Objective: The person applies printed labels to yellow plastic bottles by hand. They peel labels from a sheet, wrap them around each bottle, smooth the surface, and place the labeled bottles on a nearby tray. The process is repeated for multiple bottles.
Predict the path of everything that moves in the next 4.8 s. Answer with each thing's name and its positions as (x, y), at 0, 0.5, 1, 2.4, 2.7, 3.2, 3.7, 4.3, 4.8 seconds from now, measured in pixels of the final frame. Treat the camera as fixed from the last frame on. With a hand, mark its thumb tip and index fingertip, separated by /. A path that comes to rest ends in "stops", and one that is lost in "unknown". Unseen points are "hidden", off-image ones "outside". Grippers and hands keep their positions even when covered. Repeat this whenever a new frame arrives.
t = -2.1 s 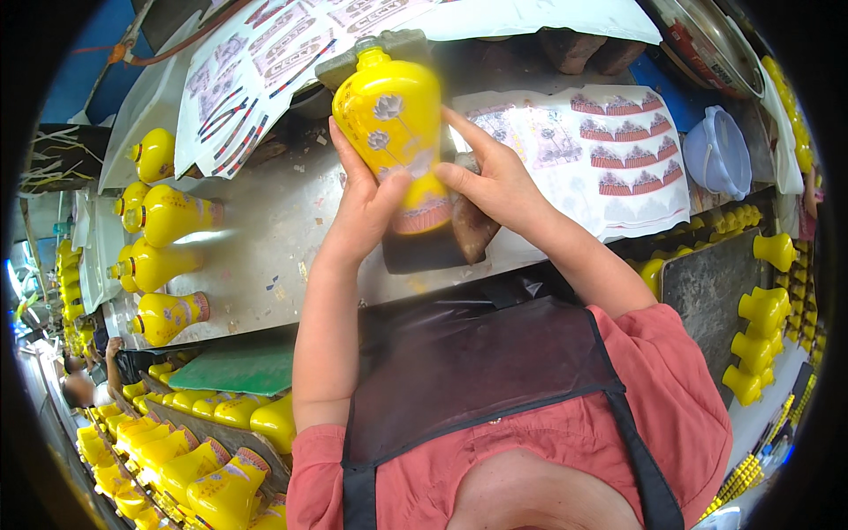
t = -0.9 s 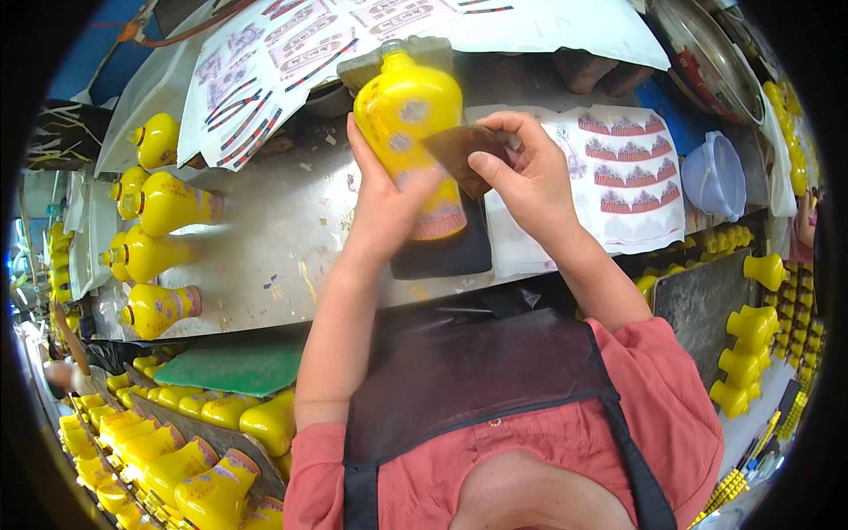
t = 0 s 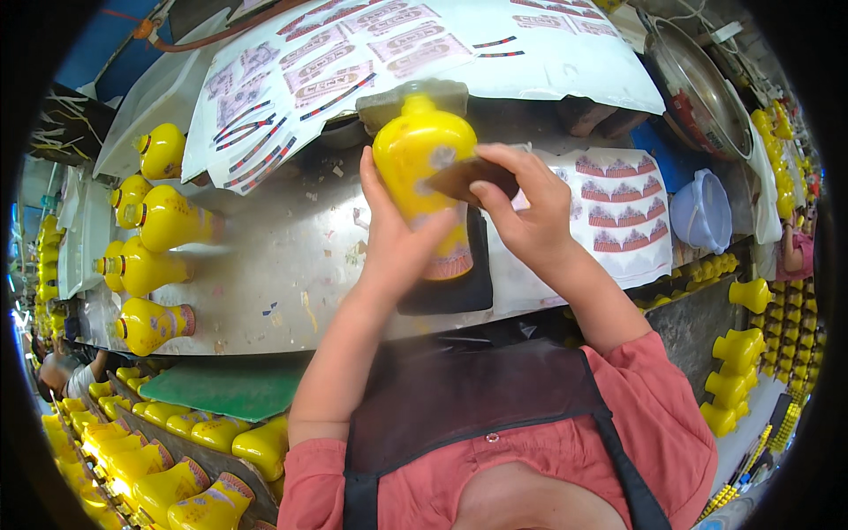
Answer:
yellow bottle with floral decals: (427, 175) (426, 179) (427, 183) (430, 184) (436, 205) (443, 225) (440, 239) (446, 241) (441, 248)
brown flat scraper: (469, 179) (454, 113) hidden (520, 211) (543, 233) (539, 268) (525, 271) (523, 292) (515, 302)
narrow dark decal strip: hidden hidden hidden hidden (430, 170) (433, 189) (434, 209) (449, 205) (449, 218)
left hand: (445, 211)/(370, 149) (448, 198)/(372, 144) (392, 158)/(397, 136) (449, 218)/(384, 142) (398, 216)/(376, 149) (390, 190)/(391, 175) (397, 231)/(399, 200) (417, 204)/(404, 193) (419, 219)/(399, 206)
right hand: (484, 174)/(489, 142) (464, 99)/(452, 73) (466, 151)/(452, 135) (476, 142)/(459, 116) (499, 187)/(470, 143) (490, 196)/(481, 168) (480, 203)/(488, 184) (487, 204)/(484, 183) (470, 225)/(481, 206)

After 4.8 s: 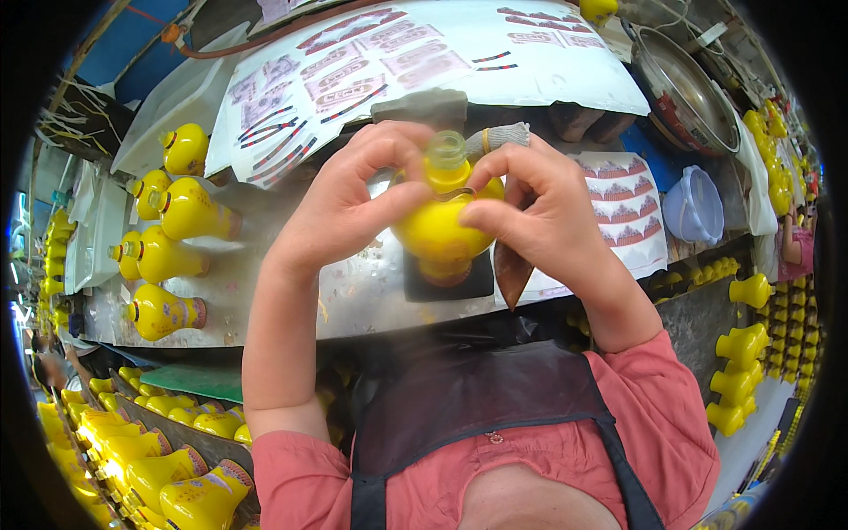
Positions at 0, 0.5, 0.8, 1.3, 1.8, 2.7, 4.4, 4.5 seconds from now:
yellow bottle with floral decals: (445, 220) (445, 222) (445, 222) (445, 221) (447, 221) (441, 190) (443, 210) (445, 210)
brown flat scraper: (511, 266) (514, 267) (517, 267) (518, 265) (518, 266) (521, 188) (524, 241) (525, 242)
narrow dark decal strip: (452, 195) (448, 196) (449, 197) (450, 194) (447, 195) (437, 143) (442, 175) (442, 177)
left hand: (427, 195)/(410, 187) (414, 212)/(404, 191) (411, 207)/(403, 189) (419, 205)/(403, 188) (411, 191)/(402, 184) (414, 139)/(403, 142) (416, 168)/(416, 158) (414, 170)/(415, 159)
right hand: (469, 199)/(478, 184) (482, 191)/(487, 186) (485, 193)/(490, 187) (486, 189)/(493, 185) (481, 196)/(494, 192) (460, 138)/(466, 137) (463, 178)/(467, 149) (463, 179)/(468, 152)

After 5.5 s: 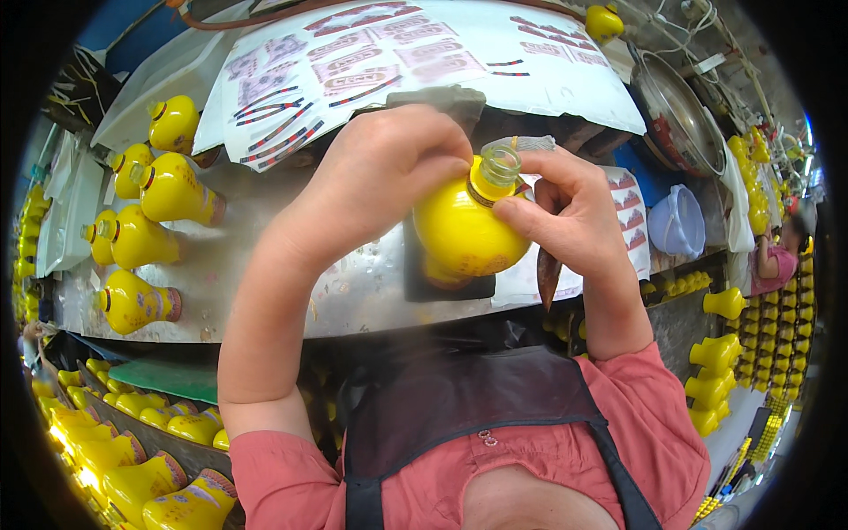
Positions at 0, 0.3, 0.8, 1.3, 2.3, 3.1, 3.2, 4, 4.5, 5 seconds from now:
yellow bottle with floral decals: (470, 225) (472, 227) (472, 223) (475, 230) (474, 228) (485, 234) (484, 240) (476, 240) (483, 233) (481, 234)
brown flat scraper: (547, 265) (547, 268) (549, 270) (549, 270) (545, 269) (538, 288) (538, 299) (537, 302) (544, 278) (548, 291)
left hand: (449, 165)/(454, 155) (451, 165)/(455, 154) (437, 141)/(441, 132) (466, 195)/(462, 171) (461, 193)/(460, 162) (493, 174)/(484, 141) (487, 180)/(478, 147) (463, 214)/(464, 162) stops
right hand: (500, 205)/(500, 169) (501, 210)/(500, 168) (502, 208)/(501, 166) (503, 206)/(501, 169) (497, 203)/(493, 165) (513, 208)/(509, 189) (513, 221)/(510, 198) (520, 228)/(522, 215) (524, 194)/(526, 180) (508, 212)/(508, 201)

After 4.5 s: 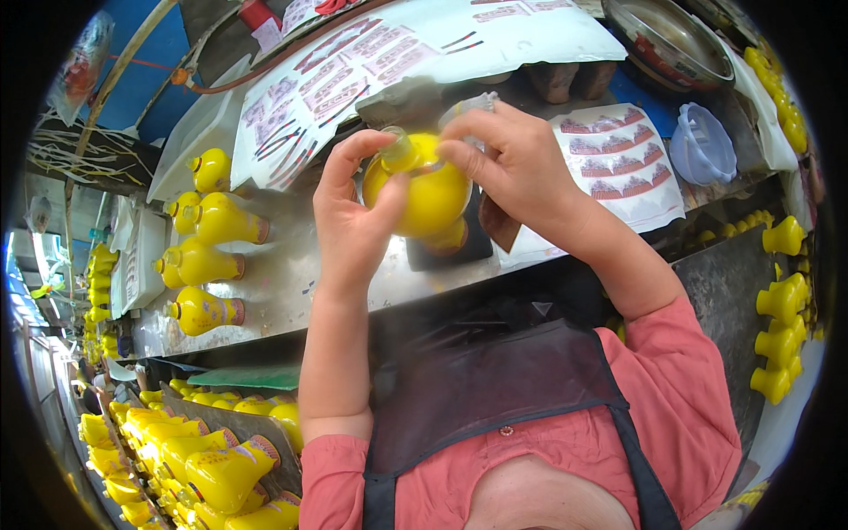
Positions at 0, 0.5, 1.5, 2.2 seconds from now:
left hand: (400, 175)/(388, 140) (399, 177)/(384, 140) (408, 168)/(389, 159) (393, 168)/(390, 143)
right hand: (451, 149)/(451, 136) (439, 168)/(443, 159) (444, 161)/(446, 152) (443, 157)/(436, 147)

